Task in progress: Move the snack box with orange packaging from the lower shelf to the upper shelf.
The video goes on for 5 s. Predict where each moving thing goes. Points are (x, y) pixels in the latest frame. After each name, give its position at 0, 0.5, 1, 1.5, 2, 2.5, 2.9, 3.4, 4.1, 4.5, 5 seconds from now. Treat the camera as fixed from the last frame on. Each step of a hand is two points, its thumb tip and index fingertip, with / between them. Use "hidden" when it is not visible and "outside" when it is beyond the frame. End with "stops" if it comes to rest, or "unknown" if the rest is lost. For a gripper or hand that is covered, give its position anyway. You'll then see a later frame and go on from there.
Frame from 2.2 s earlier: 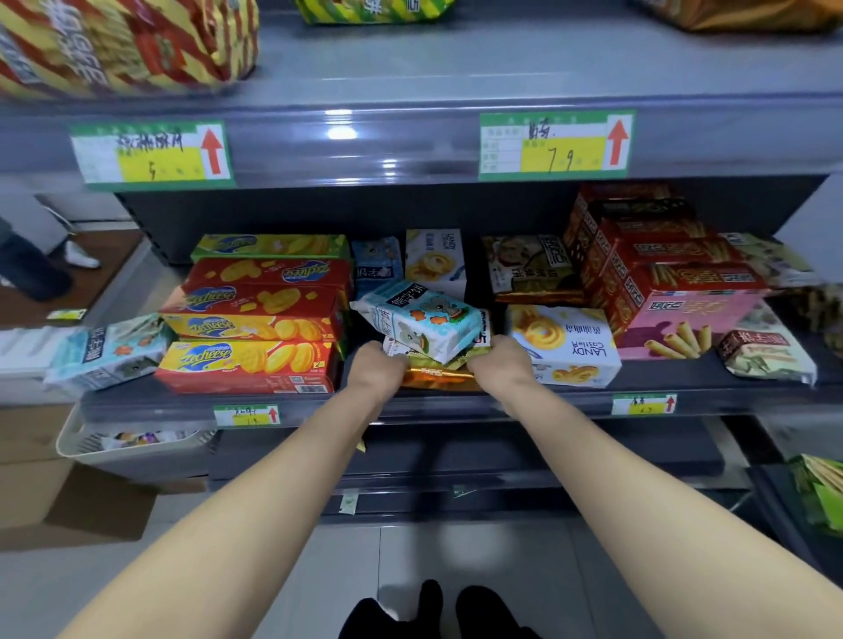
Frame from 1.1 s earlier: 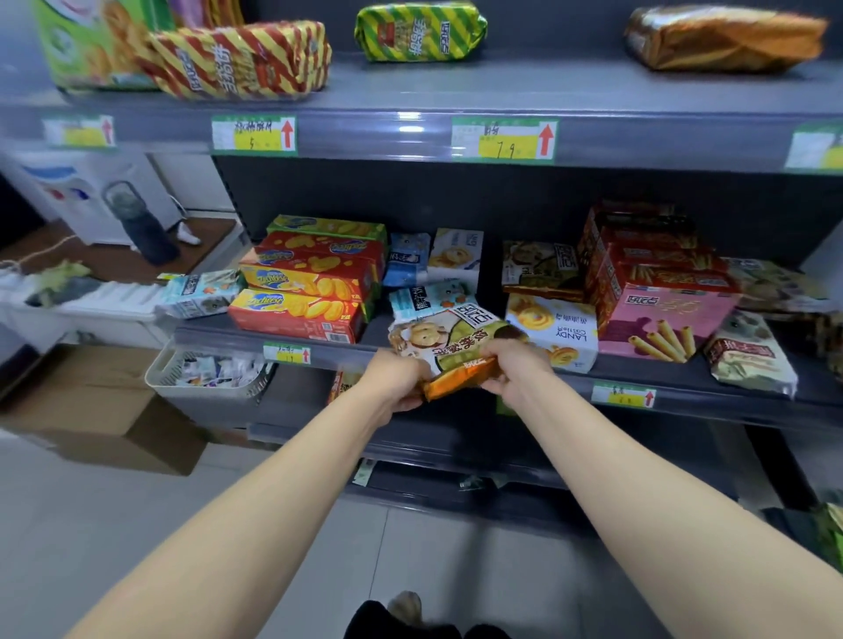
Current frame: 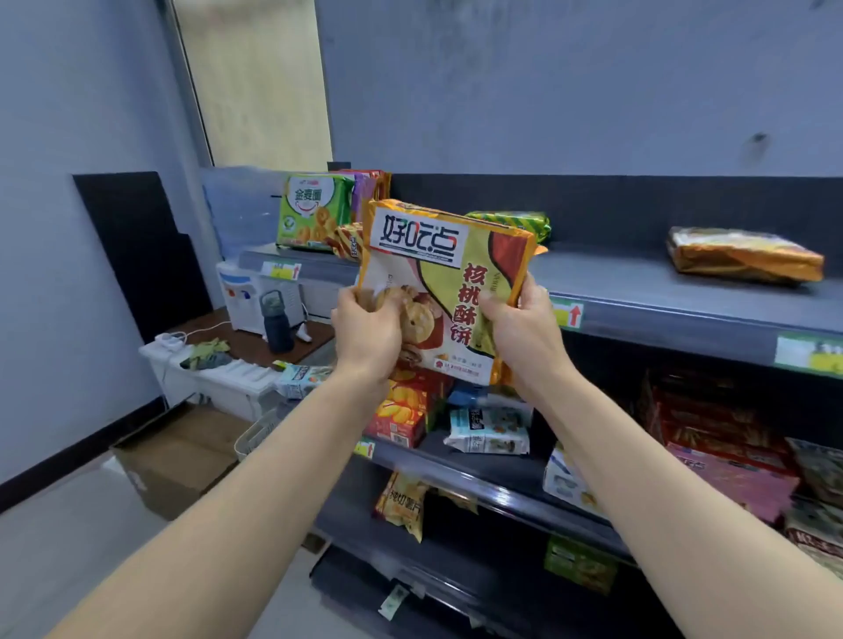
orange walnut cookie pack: (441, 292) (442, 174) (445, 142) (454, 155) (472, 200) (454, 216) (456, 216) (456, 214) (448, 212) stops
green and yellow striped biscuit pack: (514, 224) (514, 224) (514, 224) (514, 224) (542, 228) (559, 233) stops
left hand: (396, 286)/(380, 290) (366, 180)/(369, 170) (369, 148)/(372, 136) (398, 150)/(395, 138) (427, 190)/(428, 190) (415, 200)/(413, 200) (413, 203)/(415, 198) (409, 197)/(416, 194) (440, 185)/(453, 178) (488, 275)/(501, 267) (569, 414)/(581, 411)
right hand: (476, 286)/(475, 263) (458, 168)/(463, 151) (448, 137)/(454, 119) (457, 160)/(454, 143) (479, 191)/(479, 175) (464, 206)/(461, 189) (468, 206)/(465, 200) (478, 194)/(489, 188) (452, 188)/(453, 185) (509, 278)/(504, 270) (651, 437)/(647, 422)

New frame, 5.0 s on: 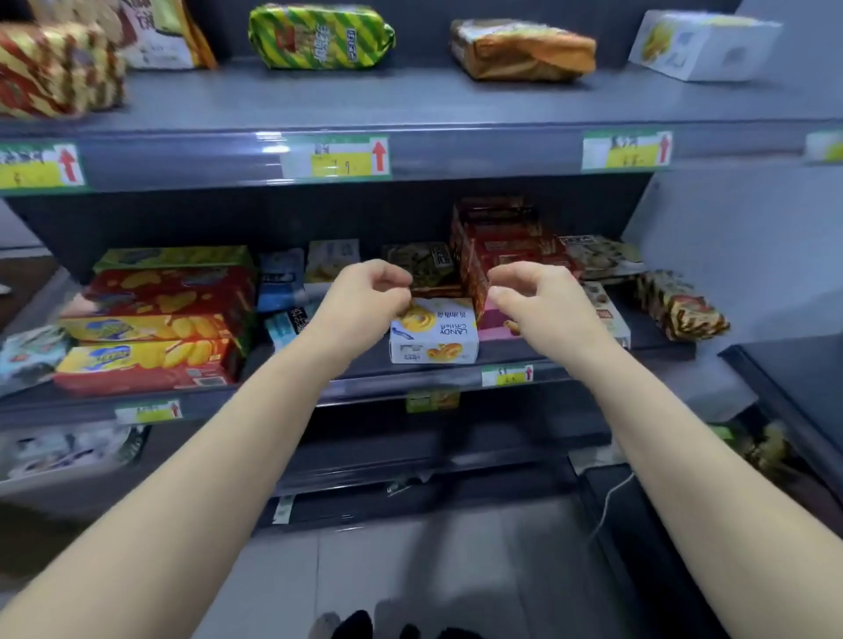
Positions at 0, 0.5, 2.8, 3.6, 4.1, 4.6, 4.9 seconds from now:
orange walnut cookie pack: (421, 265) (421, 265) (393, 276) (325, 311) (183, 45) outside outside
left hand: (405, 289)/(416, 281) (421, 302)/(427, 294) (358, 262)/(333, 265) (252, 332)/(212, 335) (29, 27)/outside outside outside
right hand: (491, 286)/(482, 270) (478, 290)/(480, 276) (416, 279)/(424, 272) (401, 305)/(420, 292) (271, 16)/outside outside outside

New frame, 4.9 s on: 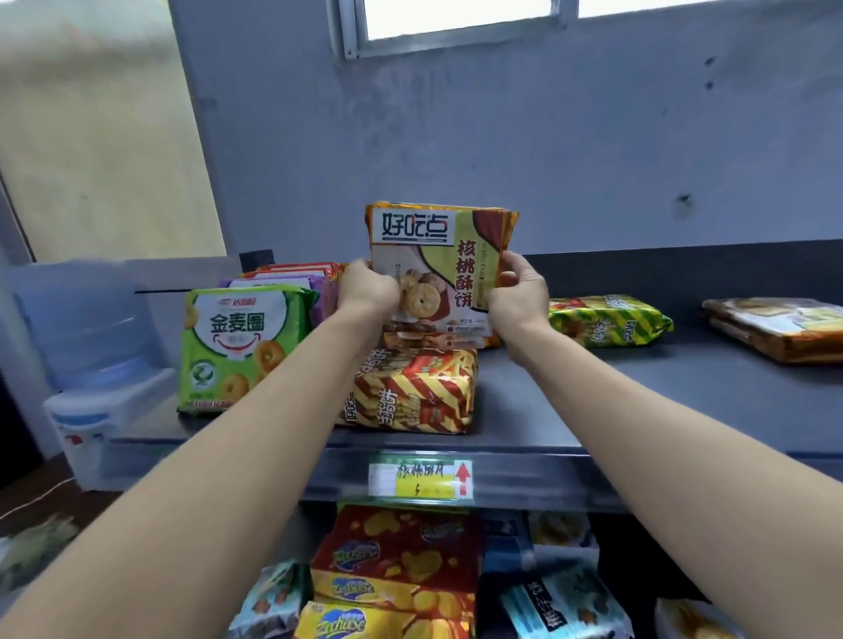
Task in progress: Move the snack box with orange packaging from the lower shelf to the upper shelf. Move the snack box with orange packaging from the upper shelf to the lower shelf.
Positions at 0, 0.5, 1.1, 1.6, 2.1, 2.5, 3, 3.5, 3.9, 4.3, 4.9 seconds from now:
orange walnut cookie pack: (439, 270) (436, 304) stops
orange walnut cookie pack: (780, 328) (780, 328) (780, 328) (780, 328) (780, 328) (780, 328) (780, 328) (780, 328) (780, 328) (831, 346) outside
left hand: (392, 281)/(387, 268) (395, 316)/(396, 311) (496, 300)/(486, 266) outside outside outside outside outside (807, 310)/(785, 302) (823, 328)/(813, 332) outside/(839, 338)
right hand: (490, 297)/(491, 255) (482, 323)/(474, 293) (508, 328)/(502, 305) outside outside outside outside outside outside outside outside

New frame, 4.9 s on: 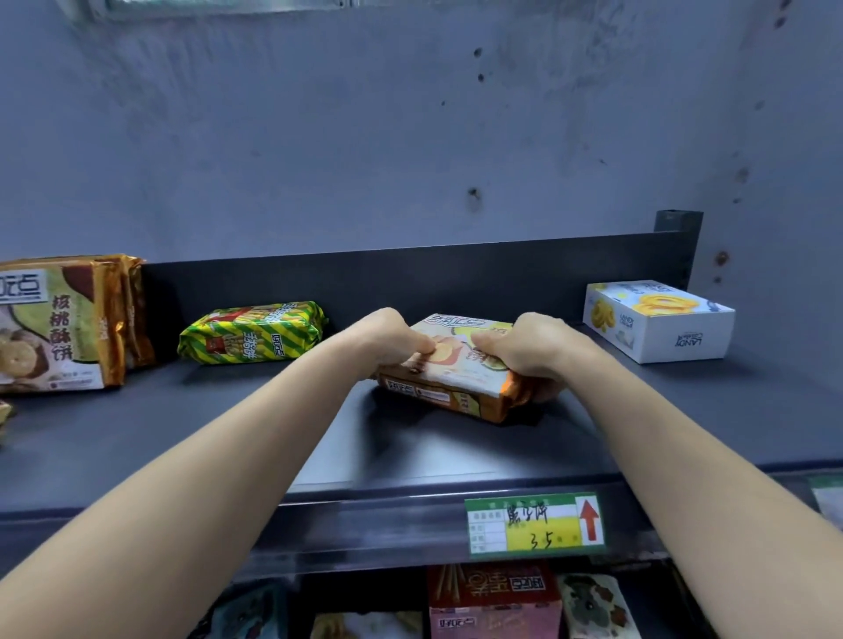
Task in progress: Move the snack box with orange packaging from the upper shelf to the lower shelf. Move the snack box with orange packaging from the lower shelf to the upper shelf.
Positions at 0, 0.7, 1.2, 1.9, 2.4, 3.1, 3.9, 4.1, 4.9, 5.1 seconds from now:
orange walnut cookie pack: (458, 365) (307, 257) outside outside outside outside stops
left hand: (432, 341)/(409, 352) (224, 279)/(217, 260) outside outside outside outside outside outside (652, 593)/(637, 573) (641, 567)/(624, 552)
right hand: (473, 333)/(506, 357) (365, 272)/(353, 233) (38, 249)/outside (56, 347)/(64, 307) (40, 342)/(42, 330) (53, 528)/(64, 477) outside outside (705, 596)/(698, 583) (698, 570)/(691, 561)

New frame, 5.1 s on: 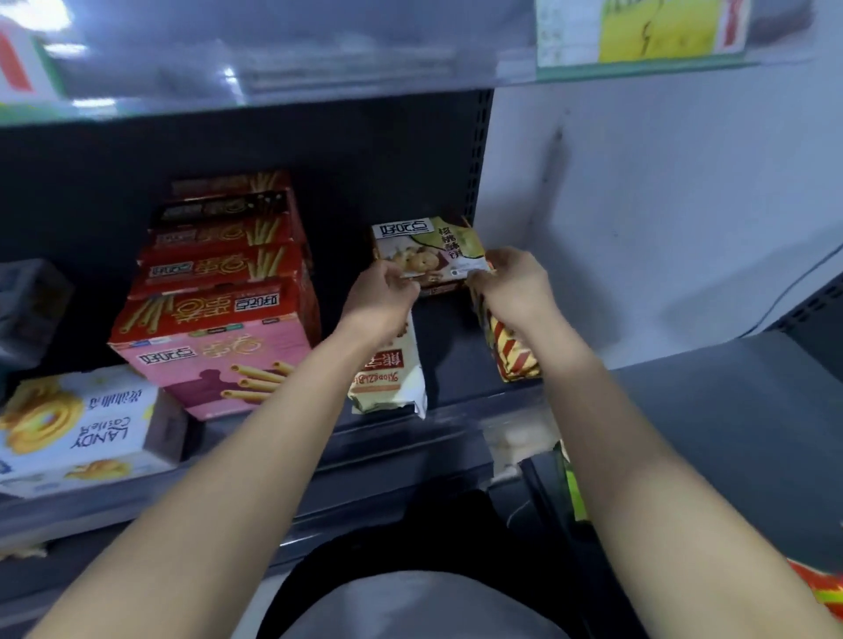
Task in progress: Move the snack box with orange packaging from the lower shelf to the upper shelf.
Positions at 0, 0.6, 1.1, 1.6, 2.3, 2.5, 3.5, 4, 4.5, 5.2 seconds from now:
orange walnut cookie pack: (429, 252) (426, 251) (404, 246) (412, 216) (433, 308) (426, 347) hidden hidden hidden hidden
left hand: (415, 274)/(407, 266) (401, 259)/(395, 270) (363, 248)/(365, 242) (376, 256)/(373, 231) (366, 373)/(362, 305) (343, 419)/(341, 338) unknown
right hand: (474, 269)/(475, 265) (446, 256)/(468, 258) (428, 243)/(440, 244) (446, 237)/(459, 207) (473, 387)/(485, 335) (471, 445)/(489, 370) unknown

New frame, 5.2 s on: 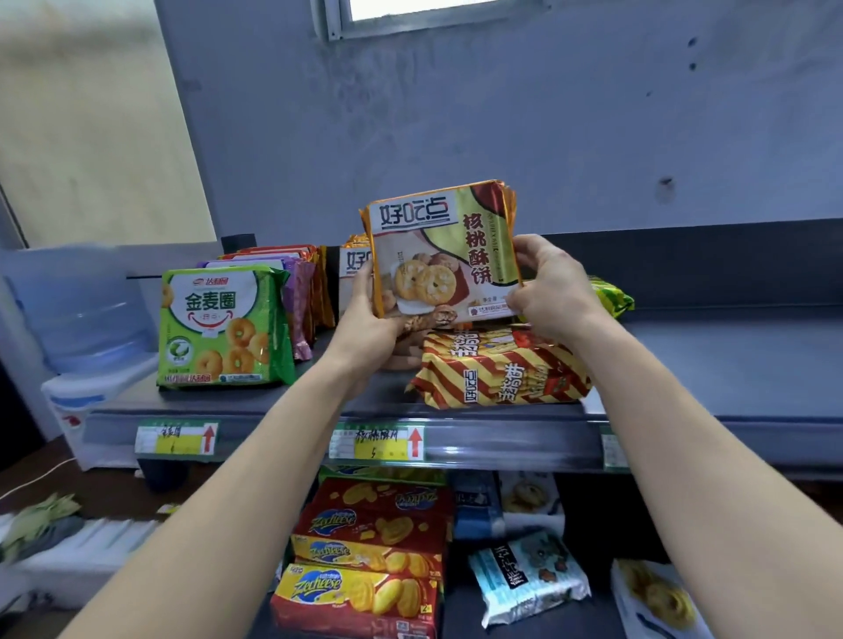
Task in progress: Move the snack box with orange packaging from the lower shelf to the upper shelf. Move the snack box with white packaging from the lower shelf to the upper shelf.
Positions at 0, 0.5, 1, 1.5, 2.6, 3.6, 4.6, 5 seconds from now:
orange walnut cookie pack: (441, 257) (358, 281) (380, 277) (385, 311) (392, 338) (392, 338) (392, 338) hidden
red and yellow striped biscuit pack: (501, 369) (510, 363) (567, 374) stops
white Landy Castle cookie box: (659, 601) (659, 601) (659, 601) (659, 601) (659, 601) (659, 601) (659, 601) (684, 615)
left hand: (413, 310)/(384, 255) (342, 326)/(303, 266) (346, 314)/(326, 270) (332, 345)/(326, 310) (299, 430)/(306, 422) outside outside/(691, 624) (669, 625)/(660, 634)
right hand: (514, 293)/(501, 238) (412, 318)/(419, 275) (430, 313)/(453, 250) (430, 347)/(459, 304) (333, 429)/(322, 395) outside/(489, 626) outside/(787, 621) outside

